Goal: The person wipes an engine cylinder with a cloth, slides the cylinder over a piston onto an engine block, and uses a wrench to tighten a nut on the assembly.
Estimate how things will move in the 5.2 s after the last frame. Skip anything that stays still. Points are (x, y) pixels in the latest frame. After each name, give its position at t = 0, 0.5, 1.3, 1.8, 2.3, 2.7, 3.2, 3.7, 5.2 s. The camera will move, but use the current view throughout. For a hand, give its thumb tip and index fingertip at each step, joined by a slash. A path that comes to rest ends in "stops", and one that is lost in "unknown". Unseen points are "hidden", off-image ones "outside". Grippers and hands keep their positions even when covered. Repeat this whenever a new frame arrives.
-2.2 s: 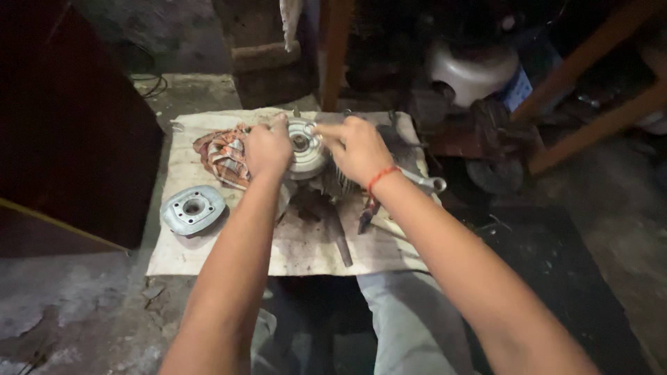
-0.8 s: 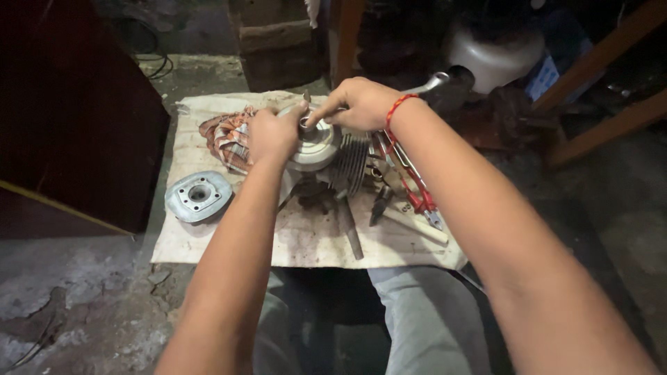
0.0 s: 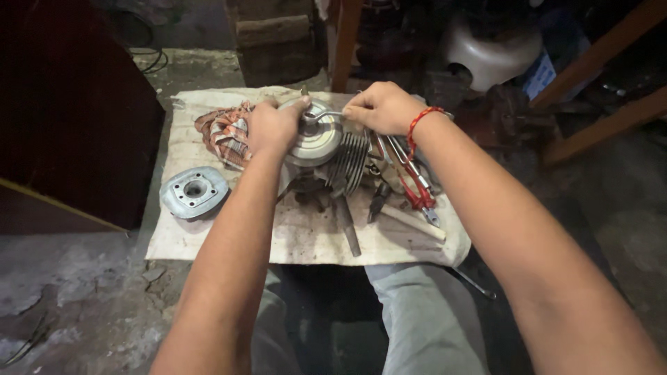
silver ring wrench: (377, 112) (376, 100) (379, 133) (378, 128) (378, 118) (380, 120) (375, 111) (376, 117) (376, 136)
left hand: (305, 100)/(282, 112) (296, 96)/(284, 113) (292, 95)/(280, 113) (314, 111)/(300, 88) (316, 167)/(300, 87) (318, 167)/(297, 88) (316, 165)/(295, 89) (319, 167)/(297, 89) (318, 156)/(296, 98)
right hand: (345, 110)/(342, 110) (342, 112)/(342, 111) (337, 126)/(346, 130) (340, 123)/(350, 124) (338, 119)/(351, 117) (338, 125)/(353, 121) (382, 113)/(402, 116) (383, 119)/(403, 121) (384, 140)/(399, 146)

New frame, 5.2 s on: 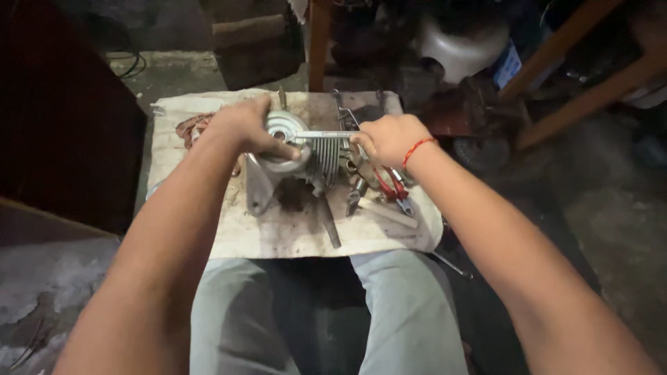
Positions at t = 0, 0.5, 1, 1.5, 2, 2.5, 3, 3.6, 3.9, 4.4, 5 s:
silver ring wrench: (349, 134) (346, 119) (359, 129) (363, 126) (352, 140) (339, 154) (310, 175) (298, 166) (245, 118) (229, 118) (231, 85)
engine block with flywheel and finned cylinder: (293, 158) (294, 155) (302, 155) (301, 145) (297, 131) (299, 130) (303, 128) (310, 123) (310, 112) (305, 125) (314, 119)
left hand: (295, 155)/(271, 101) (289, 104)/(271, 117) (259, 129)/(257, 121) (291, 177)/(258, 150) (306, 165)/(257, 152) (308, 165)/(259, 152) (308, 157)/(267, 144) (297, 170)/(266, 136) (281, 164)/(259, 123) (279, 168)/(250, 130) (310, 161)/(271, 131)
right hand: (356, 138)/(371, 142) (353, 122)/(371, 121) (366, 131)/(381, 135) (368, 131)/(380, 135) (359, 150)/(372, 163) (347, 167)/(356, 187) (316, 178)/(312, 207) (298, 165)/(293, 186) (217, 95)/(219, 110) (228, 90)/(220, 98) (248, 72)/(238, 72)

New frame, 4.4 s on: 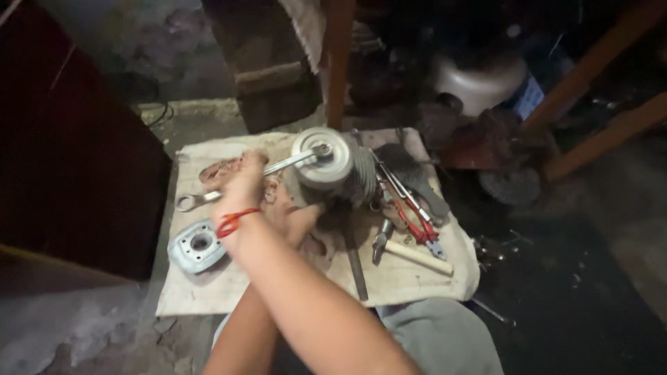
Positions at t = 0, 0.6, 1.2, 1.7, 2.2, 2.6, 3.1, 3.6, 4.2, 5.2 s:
silver ring wrench: (255, 175) (259, 144) (399, 148) (396, 141) (384, 130) (377, 132) (390, 148) (381, 140) (389, 153) (389, 153)
engine block with flywheel and finned cylinder: (327, 174) (338, 170) (327, 178) (326, 179) (327, 180) (325, 182) (333, 184) (325, 182) (331, 187) (332, 187)
left hand: (302, 217)/(273, 181) (335, 213)/(294, 183) (321, 210)/(283, 188) (323, 212)/(285, 187) (322, 213)/(284, 191) (320, 214)/(281, 191) stops
right hand: (255, 148)/(247, 156) (275, 132)/(265, 132) (360, 143)/(381, 156) (357, 148)/(380, 149) (347, 144)/(378, 149) (346, 145)/(368, 145) (365, 157)/(381, 149) (355, 153)/(373, 141) (389, 158)/(409, 147) (389, 157)/(406, 146)

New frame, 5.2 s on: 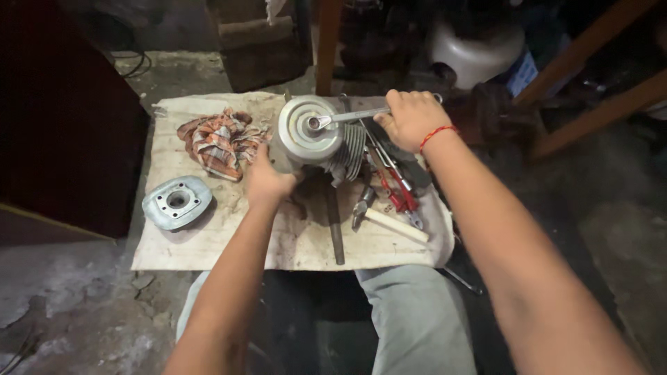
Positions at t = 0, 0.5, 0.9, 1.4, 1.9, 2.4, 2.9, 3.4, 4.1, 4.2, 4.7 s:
silver ring wrench: (376, 111) (373, 121) (378, 126) (377, 130) (378, 120) (372, 116) (379, 119) (376, 116) (377, 113) (380, 114) (382, 120)
left hand: (300, 175)/(264, 144) (301, 180)/(270, 126) (301, 180)/(275, 123) (298, 175)/(277, 118) (308, 170)/(274, 120) (309, 168)/(271, 123) (310, 168)/(277, 132) (306, 166)/(274, 137) (306, 163)/(275, 134) (298, 166)/(275, 135) (299, 166)/(273, 130)
right hand: (376, 116)/(394, 106) (373, 126)/(392, 114) (377, 131)/(399, 122) (378, 136)/(403, 128) (373, 123)/(398, 118) (376, 125)/(387, 115) (378, 127)/(398, 126) (372, 125)/(394, 126) (374, 121)/(399, 123) stops

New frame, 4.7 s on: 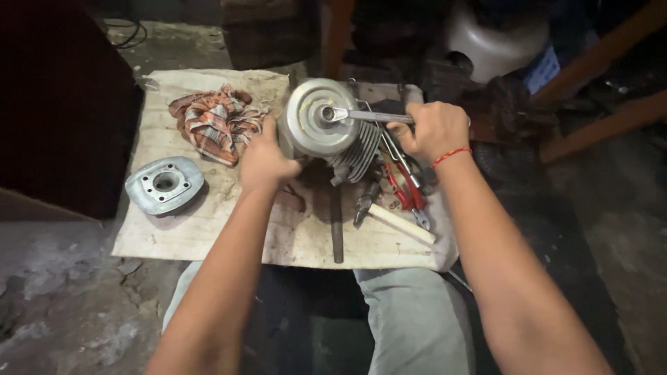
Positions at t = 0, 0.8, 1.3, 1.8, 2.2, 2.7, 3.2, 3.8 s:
silver ring wrench: (397, 119) (398, 98) (416, 147) (425, 161) stops
engine block with flywheel and finned cylinder: (330, 135) (324, 131) (327, 132) (328, 132) (318, 129) (315, 124) (312, 132) (299, 142)
left hand: (300, 163)/(273, 122) (307, 159)/(273, 130) (311, 157)/(275, 129) (310, 159)/(277, 125) (306, 157)/(273, 121) (299, 161)/(279, 126) (308, 158)/(311, 169) (342, 96)/(316, 56)
right hand: (386, 124)/(415, 124) (365, 91)/(385, 103) (402, 143)/(412, 141) (361, 135)/(380, 126) (375, 147)/(377, 144) (377, 129)/(386, 126) (332, 93)/(348, 84) (322, 111)/(325, 95)

